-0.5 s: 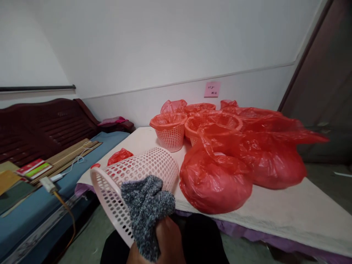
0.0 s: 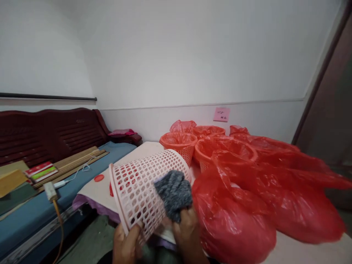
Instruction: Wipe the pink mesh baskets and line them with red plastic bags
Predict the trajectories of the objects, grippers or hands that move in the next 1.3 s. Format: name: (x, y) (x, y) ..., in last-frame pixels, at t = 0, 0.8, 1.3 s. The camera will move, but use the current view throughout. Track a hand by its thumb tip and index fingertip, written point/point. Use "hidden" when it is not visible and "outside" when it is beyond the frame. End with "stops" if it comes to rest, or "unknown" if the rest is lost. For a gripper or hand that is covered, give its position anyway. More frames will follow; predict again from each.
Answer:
pale pink mesh basket: (149, 191) (155, 175) (148, 178)
grey speckled cloth: (174, 193) (157, 187) (164, 189)
left hand: (142, 218)/(141, 213) (136, 180)/(139, 178) (128, 168)/(135, 164)
right hand: (178, 213)/(173, 200) (160, 196)/(156, 190) (159, 202)/(161, 193)

